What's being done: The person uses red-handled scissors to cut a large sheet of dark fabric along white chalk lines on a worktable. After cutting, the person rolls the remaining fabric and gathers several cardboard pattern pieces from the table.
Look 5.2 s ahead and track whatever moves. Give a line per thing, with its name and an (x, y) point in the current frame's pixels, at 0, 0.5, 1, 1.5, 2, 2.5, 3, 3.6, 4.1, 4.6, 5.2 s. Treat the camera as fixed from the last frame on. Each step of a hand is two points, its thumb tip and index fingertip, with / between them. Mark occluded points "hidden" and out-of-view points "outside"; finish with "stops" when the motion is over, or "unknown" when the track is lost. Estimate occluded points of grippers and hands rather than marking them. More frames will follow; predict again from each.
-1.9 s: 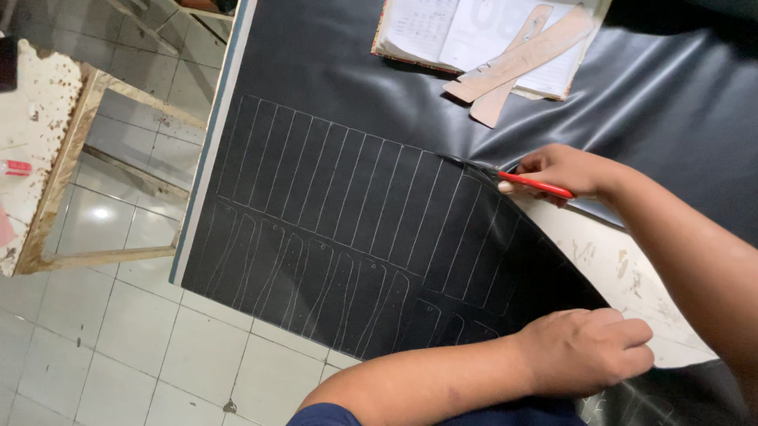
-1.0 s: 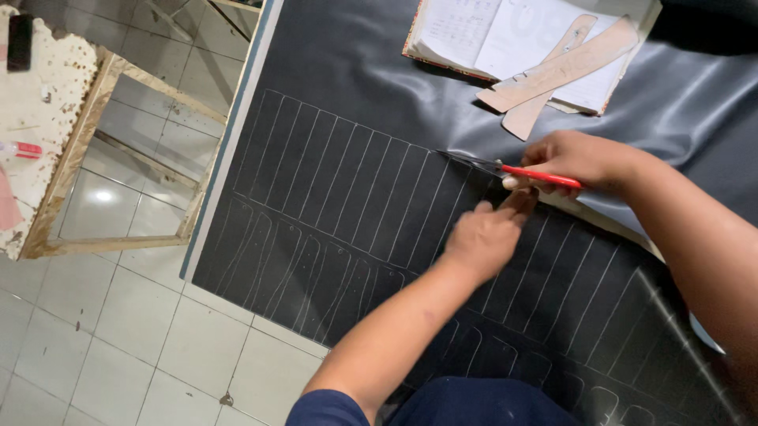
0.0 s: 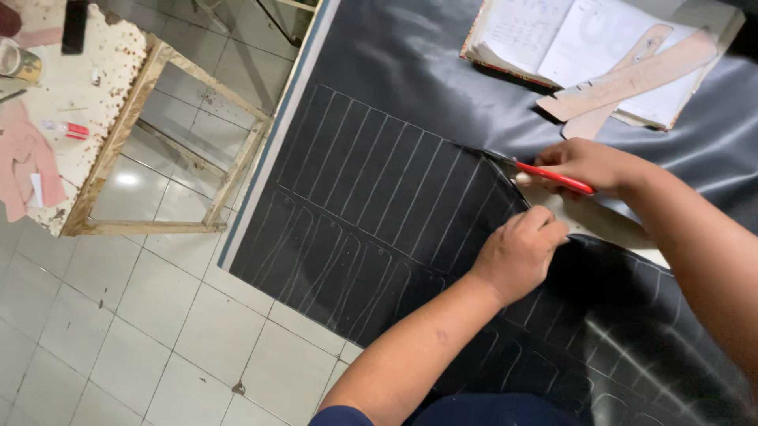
red-handled scissors: (523, 167) (490, 150) (459, 135) (424, 120) (393, 105) (367, 92) (341, 81) (395, 61) (436, 60) stops
chalk-marked black fabric sheet with teal backing: (456, 272) (440, 261) (425, 259) (412, 248) (391, 238) (389, 238) (393, 241) (394, 226) (471, 263) (522, 324) (572, 366)
left hand: (560, 241)/(562, 236) (553, 257)/(561, 253) (548, 271)/(554, 267) (545, 283)/(549, 285) (548, 292)/(547, 286) (553, 298)/(559, 293) (560, 309)/(568, 301) (489, 255)/(499, 243) (374, 221)/(353, 201) (325, 190)/(262, 167) (306, 200)/(295, 196)
right hand: (515, 181)/(534, 192) (488, 159)/(498, 173) (453, 148)/(479, 161) (418, 134)/(449, 147) (384, 116)/(420, 129) (359, 105)/(397, 116) (325, 90)/(369, 103) (405, 90)/(422, 51) (582, 202)/(595, 187) outside outside

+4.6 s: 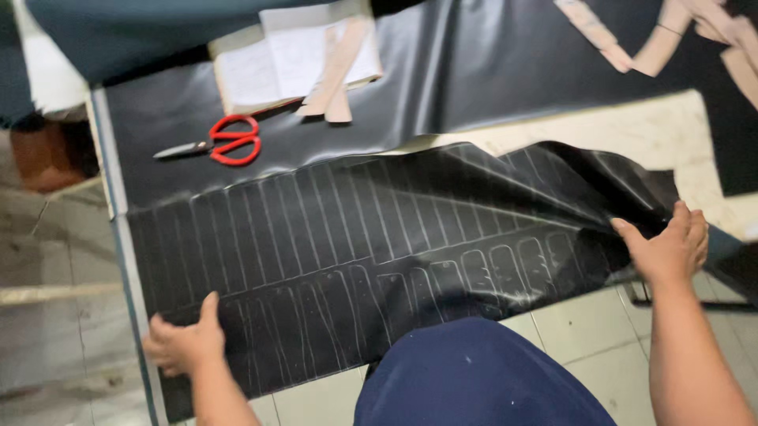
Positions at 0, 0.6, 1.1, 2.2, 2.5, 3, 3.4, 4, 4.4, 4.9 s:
chalk-marked black fabric sheet with teal backing: (409, 254) (448, 250) (497, 285) (516, 77) (482, 103) (515, 171) (530, 196) (512, 213) (508, 171) (469, 122)
left hand: (212, 289)/(144, 314) (194, 305)/(185, 311) (215, 383)/(213, 371) (389, 285)/(394, 263) (388, 296)/(389, 280) (406, 341)/(402, 331) (381, 367)/(379, 355) (310, 397)/(308, 401) (324, 246)/(303, 239) (315, 119)/(285, 104)
right hand: (609, 220)/(681, 193) (684, 225)/(709, 229) (743, 210)/(749, 212) unknown

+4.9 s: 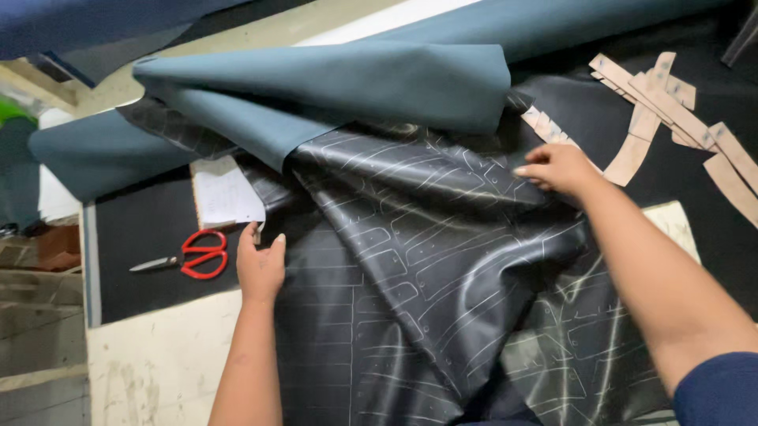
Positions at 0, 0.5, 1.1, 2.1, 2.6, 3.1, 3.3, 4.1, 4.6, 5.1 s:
chalk-marked black fabric sheet with teal backing: (432, 237) (424, 231) (426, 238) (437, 278) (449, 309) (463, 296) (457, 302) (450, 272) (451, 275) (451, 262)
left hand: (281, 231)/(254, 217) (208, 219)/(206, 226) (275, 339)/(240, 322) outside/(379, 410) outside outside outside outside outside outside
right hand: (513, 170)/(522, 159) (576, 100)/(591, 84) (633, 223)/(644, 218) outside outside (621, 414)/(608, 401) (645, 421)/(623, 398) (599, 371)/(602, 354) (603, 410)/(585, 374) (594, 383)/(595, 362)

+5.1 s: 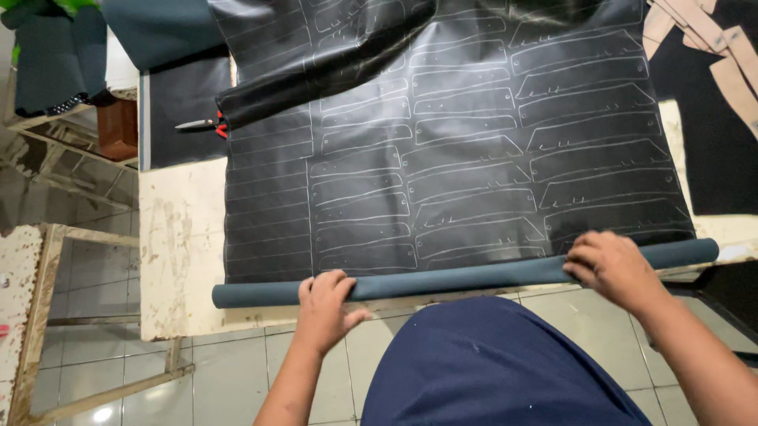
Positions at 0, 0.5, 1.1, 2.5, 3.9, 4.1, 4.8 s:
chalk-marked black fabric sheet with teal backing: (450, 148) (442, 122) (440, 98) (442, 113) (453, 40) (455, 115) (452, 93)
left hand: (360, 307)/(350, 284) (367, 271)/(359, 257) (368, 244)/(362, 222) (373, 257)/(366, 232) (287, 188)/(287, 181) (316, 258)/(325, 246) (387, 242)/(371, 204)
right hand: (566, 272)/(571, 256) (556, 244)/(564, 229) (541, 230)/(545, 204) (561, 239)/(558, 219) unknown

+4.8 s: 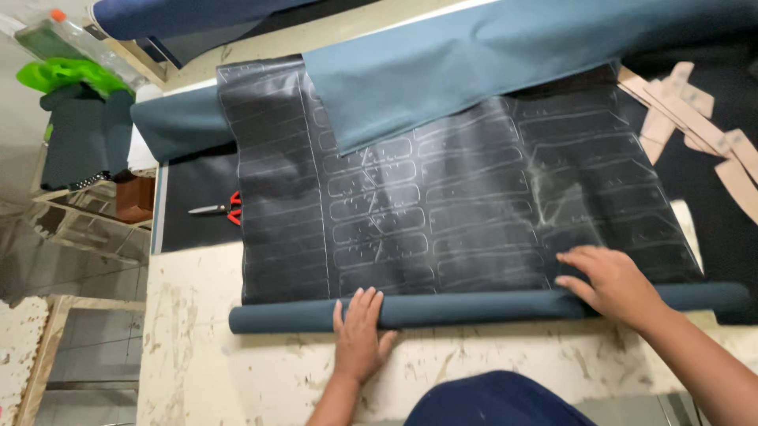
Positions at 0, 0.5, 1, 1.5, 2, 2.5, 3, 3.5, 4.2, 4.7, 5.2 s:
chalk-marked black fabric sheet with teal backing: (456, 189) (446, 188) (439, 176) (451, 217) (451, 222) (457, 244) (453, 237) (451, 215) (452, 225) (475, 222) (466, 206)
left hand: (392, 334)/(377, 295) (393, 343)/(377, 303) (381, 342)/(382, 317) (381, 395)/(386, 373) (376, 413)/(375, 368) (340, 412)/(337, 394) (303, 397)/(263, 385) (241, 371)/(213, 379) (208, 393)/(206, 392) (250, 358)/(239, 357) (279, 236)/(258, 242)
right hand: (560, 283)/(559, 258) (474, 111)/(472, 86) (455, 75)/(459, 61) (471, 158)/(466, 143) unknown

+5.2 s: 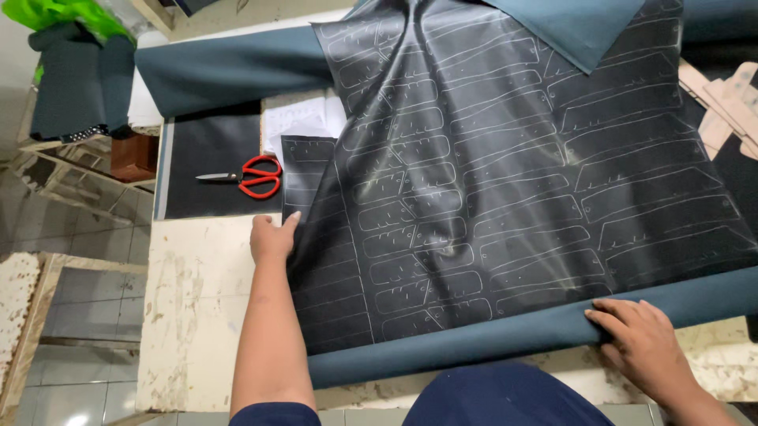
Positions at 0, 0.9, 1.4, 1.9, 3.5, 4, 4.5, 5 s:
chalk-marked black fabric sheet with teal backing: (503, 195) (488, 195) (489, 179) (489, 148) (447, 145) (482, 182) (496, 259) (501, 275)
left hand: (296, 210)/(271, 214) (315, 363)/(305, 329) (360, 322)/(350, 298) (400, 294)/(385, 250) (432, 256)/(435, 252) (432, 328)/(439, 315) (419, 392)/(427, 380) (417, 397)/(410, 372)
right hand: (600, 346)/(591, 312) (607, 307)/(605, 269) (562, 277)/(554, 249) (554, 156)/(562, 135) unknown

